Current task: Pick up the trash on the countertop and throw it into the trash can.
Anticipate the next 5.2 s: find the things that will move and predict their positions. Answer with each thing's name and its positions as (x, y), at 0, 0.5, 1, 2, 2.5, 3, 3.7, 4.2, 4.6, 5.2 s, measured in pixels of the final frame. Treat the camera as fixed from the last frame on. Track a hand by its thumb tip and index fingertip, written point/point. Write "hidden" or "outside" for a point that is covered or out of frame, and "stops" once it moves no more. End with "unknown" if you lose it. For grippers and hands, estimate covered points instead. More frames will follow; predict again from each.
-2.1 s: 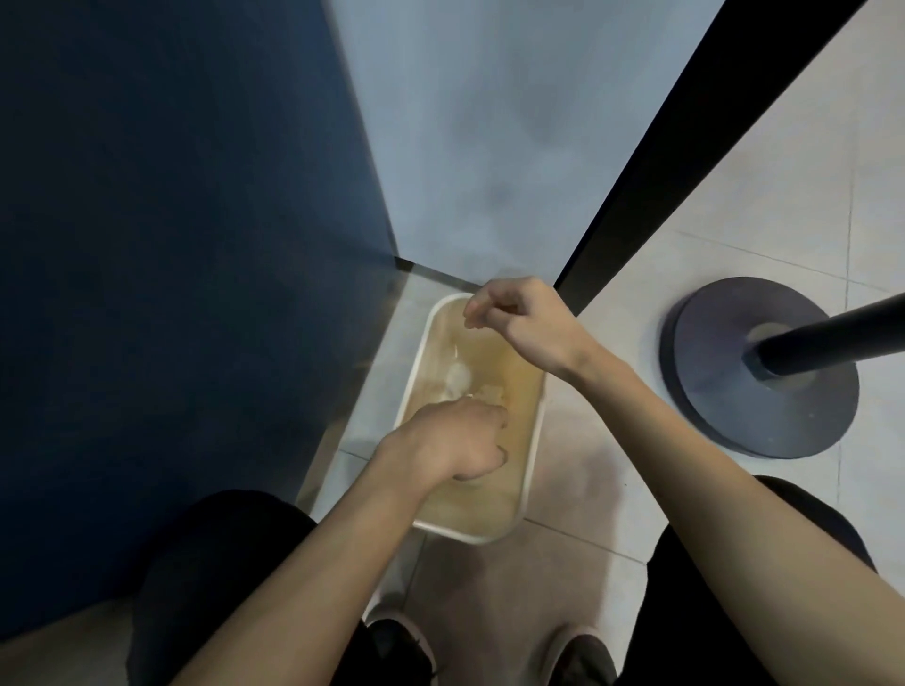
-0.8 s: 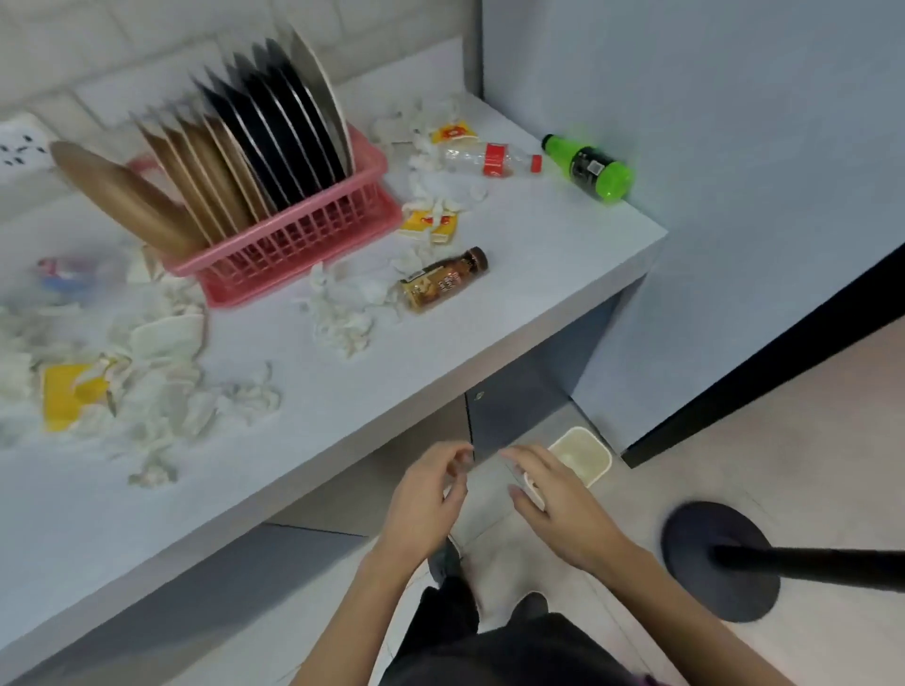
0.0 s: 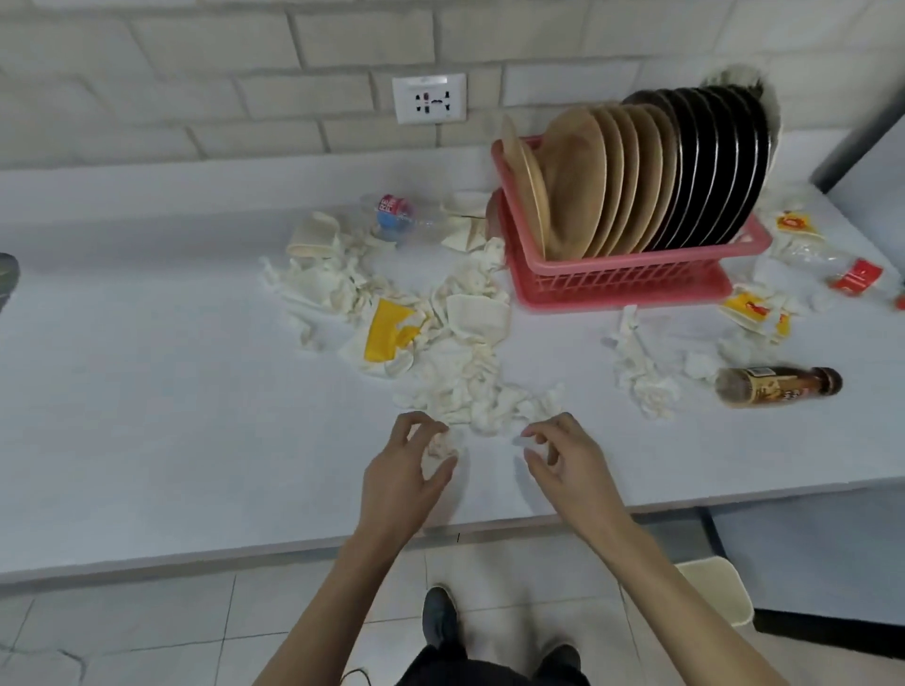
small crumpled white tissue: (443, 446) (437, 458) (423, 438) (442, 432) (373, 416) (397, 444) (438, 455) (619, 504) (813, 619) (863, 630)
thin white tissue: (493, 410) (489, 417) (524, 379) (520, 426) (500, 450) (510, 428) (551, 477) (712, 576) hidden hidden
left hand: (455, 460)/(446, 437) (439, 466)/(446, 448) (416, 443)/(440, 435) (451, 434)/(435, 445) (384, 406)/(391, 412) (402, 451)/(419, 430) (444, 469)/(453, 458) (621, 508)/(647, 517) (824, 653)/(839, 647) (853, 654)/outside
right hand: (529, 454)/(522, 438) (495, 432)/(491, 423) (533, 405)/(535, 396) (505, 395)/(541, 433) (501, 410)/(477, 415) (479, 443)/(491, 434) (515, 459)/(544, 495) (701, 535)/(720, 603) outside outside

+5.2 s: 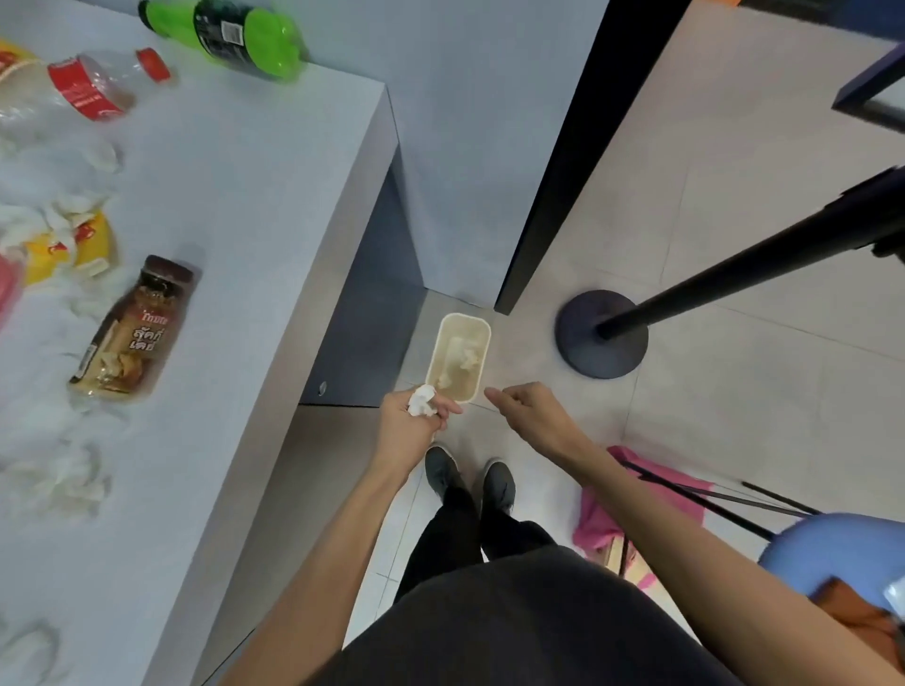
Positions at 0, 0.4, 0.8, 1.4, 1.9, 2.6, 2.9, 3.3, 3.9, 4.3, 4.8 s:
small crumpled white tissue: (421, 402) (424, 389) (461, 377) hidden hidden (453, 379) (453, 379) (453, 379) hidden hidden hidden
thin white tissue: hidden hidden hidden (494, 373) (462, 356) stops
left hand: (433, 424)/(459, 414) (423, 353)/(419, 385) (457, 350)/(460, 364) (469, 379)/(470, 376) (444, 376)/(450, 369) (453, 407)/(462, 402) (458, 443)/(468, 437) (454, 515)/(469, 505) (372, 533)/(391, 515) (311, 498)/(334, 485) (157, 336)/(129, 292)
right hand: (486, 389)/(519, 418) (488, 373)/(491, 391) (493, 380)/(492, 384) (485, 359)/(481, 365) (459, 337)/(459, 333) (489, 390)/(478, 389) (509, 422)/(496, 422) (530, 475)/(522, 481) (482, 458)/(471, 469) (442, 428)/(425, 438) (308, 267)/(287, 274)

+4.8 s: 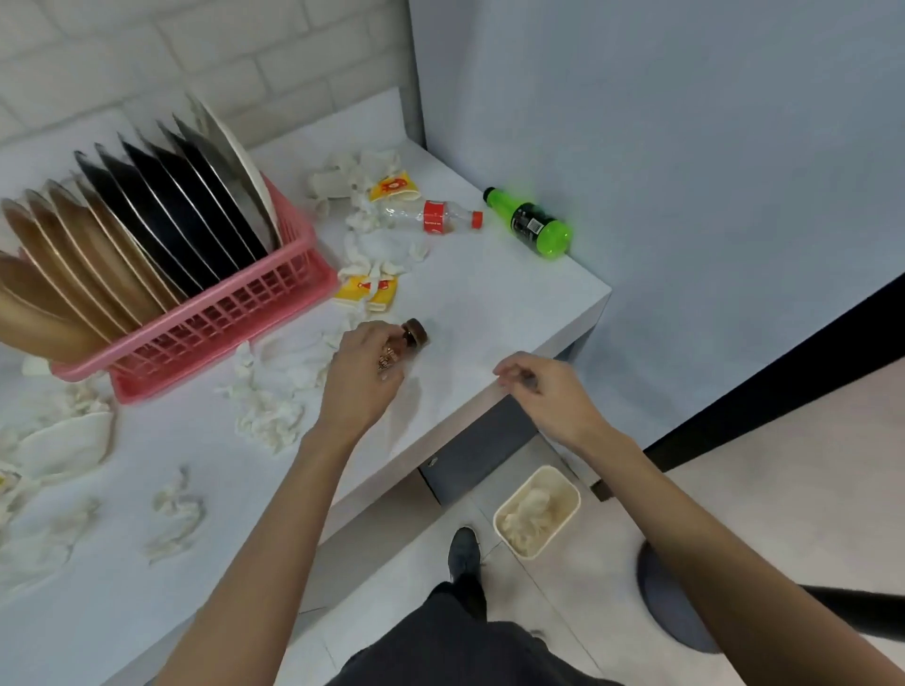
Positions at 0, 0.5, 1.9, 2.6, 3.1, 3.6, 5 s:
brown coffee bottle: (394, 348) (397, 346) (527, 600) (501, 608) (528, 537) (530, 527) (525, 514)
green soda bottle: (529, 223) (517, 210) (647, 601) (595, 659) (586, 554) (582, 524) (530, 525)
left hand: (397, 368)/(401, 336) (400, 365)/(406, 324) (556, 610)/(570, 567) (528, 599)/(519, 568) (542, 533)/(536, 522) (542, 525)/(534, 514) (517, 490)/(532, 477)
right hand: (510, 380)/(494, 376) (526, 227)/(539, 204) (622, 658)/(671, 585) outside/(616, 648) (569, 574)/(599, 550) (565, 546)/(589, 525) (525, 516)/(530, 513)

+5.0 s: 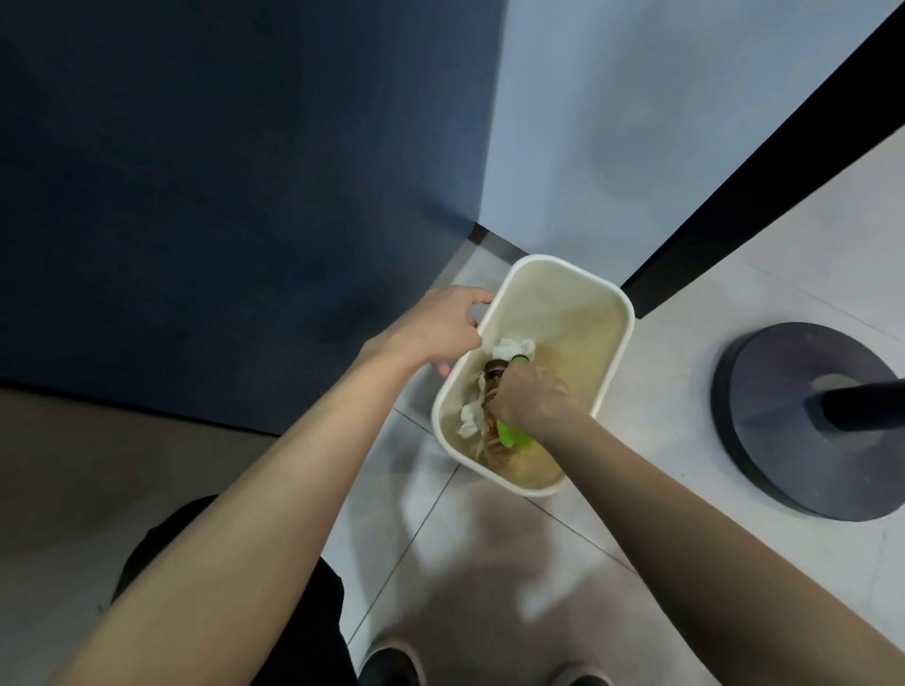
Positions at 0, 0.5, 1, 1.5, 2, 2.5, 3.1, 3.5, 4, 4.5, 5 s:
green soda bottle: (515, 410) (530, 389) stops
cream plastic trash can: (534, 375) (541, 364) (551, 343) stops
left hand: (470, 334)/(498, 295) (475, 323)/(510, 270) (494, 319)/(498, 271) (153, 515)/(302, 484) unknown
right hand: (501, 393)/(510, 384) (606, 403)/(628, 342) (620, 418)/(624, 368) unknown

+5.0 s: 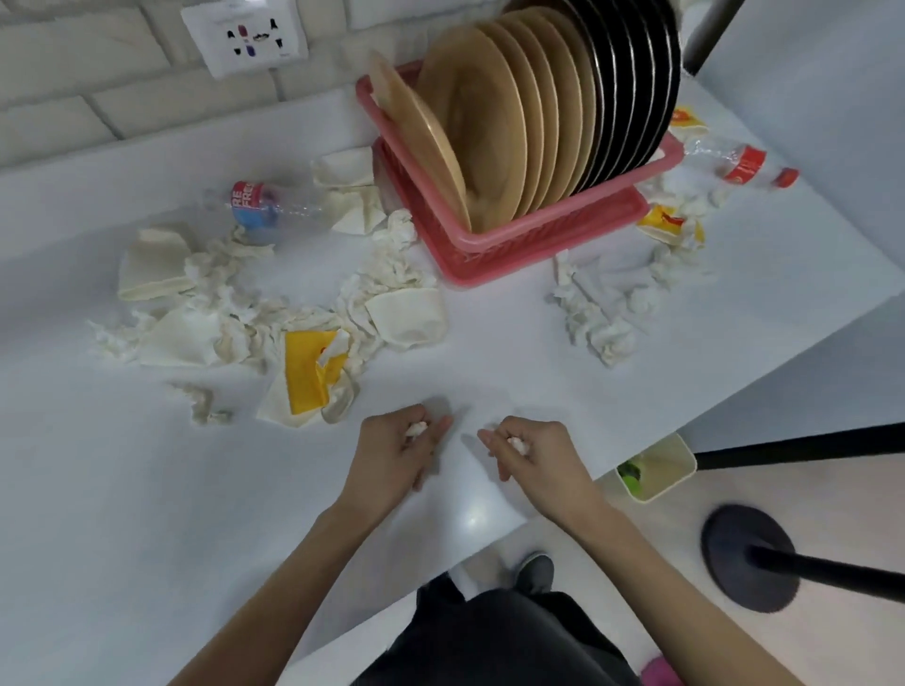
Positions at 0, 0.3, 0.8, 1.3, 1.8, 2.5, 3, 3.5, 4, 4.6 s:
twisted white tissue: (515, 444) (614, 469) (744, 501) (844, 526) (747, 490) (679, 465) hidden hidden hidden hidden
crumpled off-white tissue: (416, 429) (510, 449) (678, 502) (687, 493) (640, 476) (605, 463) (605, 463) (605, 463) hidden hidden
left hand: (444, 415)/(420, 454) (568, 441)/(550, 484) (815, 515)/(807, 553) (783, 500)/(796, 508) (707, 477)/(712, 484) (640, 483)/(644, 480) (653, 479)/(660, 477) (706, 515)/(723, 509) (743, 540)/(763, 535) (510, 596)/(527, 577)
right hand: (483, 432)/(498, 465) (604, 445)/(618, 509) (833, 524)/(847, 584) (827, 518)/(829, 525) (739, 502)/(738, 503) (682, 474)/(675, 463) (682, 477)/(688, 459) (763, 522)/(750, 515) (802, 522)/(794, 525) (580, 555)/(572, 569)

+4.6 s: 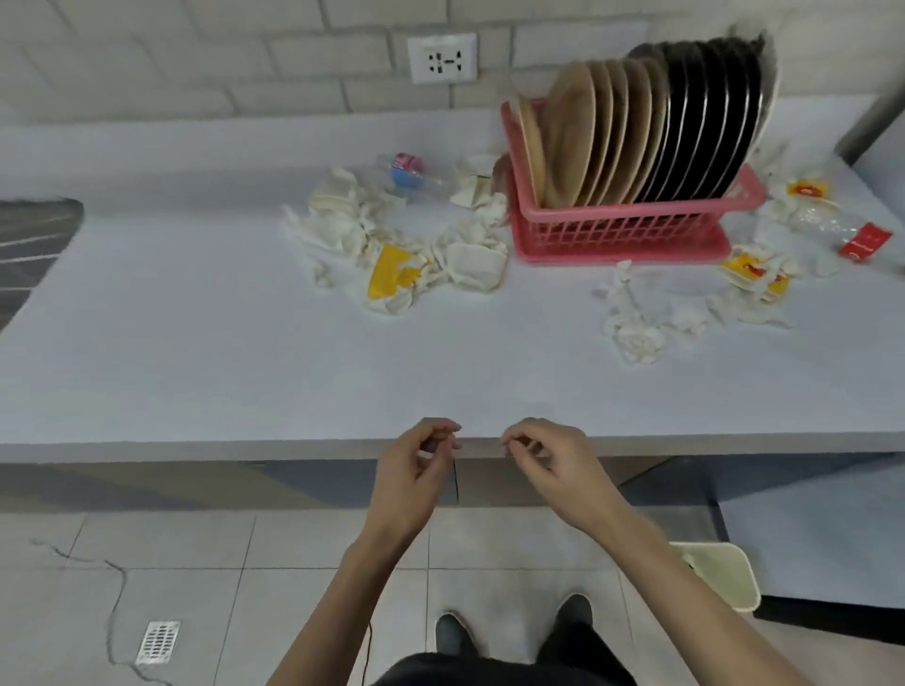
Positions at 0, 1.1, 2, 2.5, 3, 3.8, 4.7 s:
small white tissue scrap: (321, 273) (321, 273) (300, 276) (295, 274) (270, 270) (487, 424) (747, 534)
crumpled white tissue: (296, 222) (296, 222) (291, 211) (276, 227) (311, 224) (571, 453) hidden
left hand: (444, 442)/(461, 431) (345, 337)/(361, 321) (300, 278)/(299, 272) (297, 276)/(298, 267) (271, 273)/(270, 282) (522, 416)/(491, 449) (784, 558)/(771, 572)
right hand: (512, 445)/(501, 451) (431, 318)/(421, 318) (291, 206)/(289, 192) (277, 223)/(274, 225) (292, 215)/(315, 230) (542, 424)/(541, 460) (800, 619)/(787, 610)

